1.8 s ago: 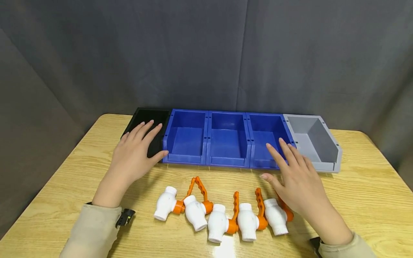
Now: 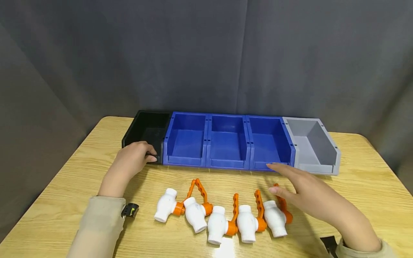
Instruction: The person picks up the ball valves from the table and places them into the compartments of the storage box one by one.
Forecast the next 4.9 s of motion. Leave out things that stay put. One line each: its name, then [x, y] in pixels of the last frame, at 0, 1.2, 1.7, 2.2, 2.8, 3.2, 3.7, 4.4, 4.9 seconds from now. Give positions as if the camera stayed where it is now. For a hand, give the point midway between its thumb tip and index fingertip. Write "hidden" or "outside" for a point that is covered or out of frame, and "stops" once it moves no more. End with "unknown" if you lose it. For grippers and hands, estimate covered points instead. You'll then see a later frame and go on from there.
white ball valve with orange handle: [277, 216] [277, 216] [274, 218] [275, 220] [284, 217] [296, 206] [312, 182] [314, 165] [313, 154]
right hand: [265, 173] [259, 214] [266, 215] [267, 216] [275, 212] [286, 203] [303, 180] [303, 164] [302, 154]

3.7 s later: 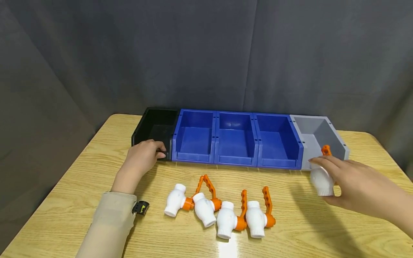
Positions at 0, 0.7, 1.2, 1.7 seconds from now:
white ball valve with orange handle: [322, 178] [323, 162] [321, 151] [317, 145]
right hand: [312, 178] [311, 161] [310, 152] [307, 146]

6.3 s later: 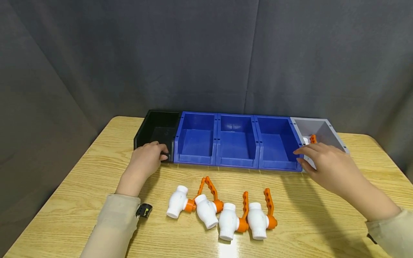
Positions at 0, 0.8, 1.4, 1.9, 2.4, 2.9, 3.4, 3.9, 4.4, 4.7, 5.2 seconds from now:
white ball valve with orange handle: [261, 220] [261, 220] [261, 220] [261, 220] [261, 220] [259, 221] [258, 221] [259, 221] [260, 216] [266, 207] [272, 191]
right hand: [292, 157] [278, 180] [265, 195] [256, 208] [251, 214] [250, 217] [248, 216] [249, 215] [251, 210] [256, 202] [262, 188]

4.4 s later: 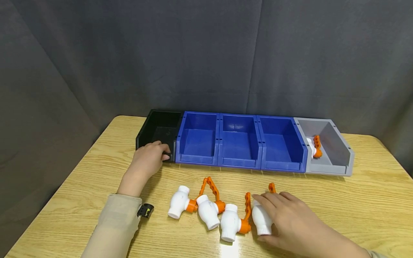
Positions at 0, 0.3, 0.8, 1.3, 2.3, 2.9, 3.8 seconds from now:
white ball valve with orange handle: [263, 217] [268, 209] [274, 192] [281, 177] [284, 156] [280, 148] [279, 141]
right hand: [253, 211] [258, 203] [264, 189] [271, 175] [274, 156] [271, 148] [272, 142]

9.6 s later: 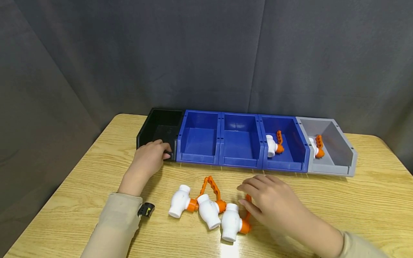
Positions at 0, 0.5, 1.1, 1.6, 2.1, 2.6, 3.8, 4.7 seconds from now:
white ball valve with orange handle: [234, 221] [234, 221] [234, 221] [231, 223] [231, 224] [231, 223] [237, 211] [240, 191]
right hand: [239, 191] [232, 200] [226, 210] [222, 216] [223, 216] [224, 216] [232, 205] [233, 185]

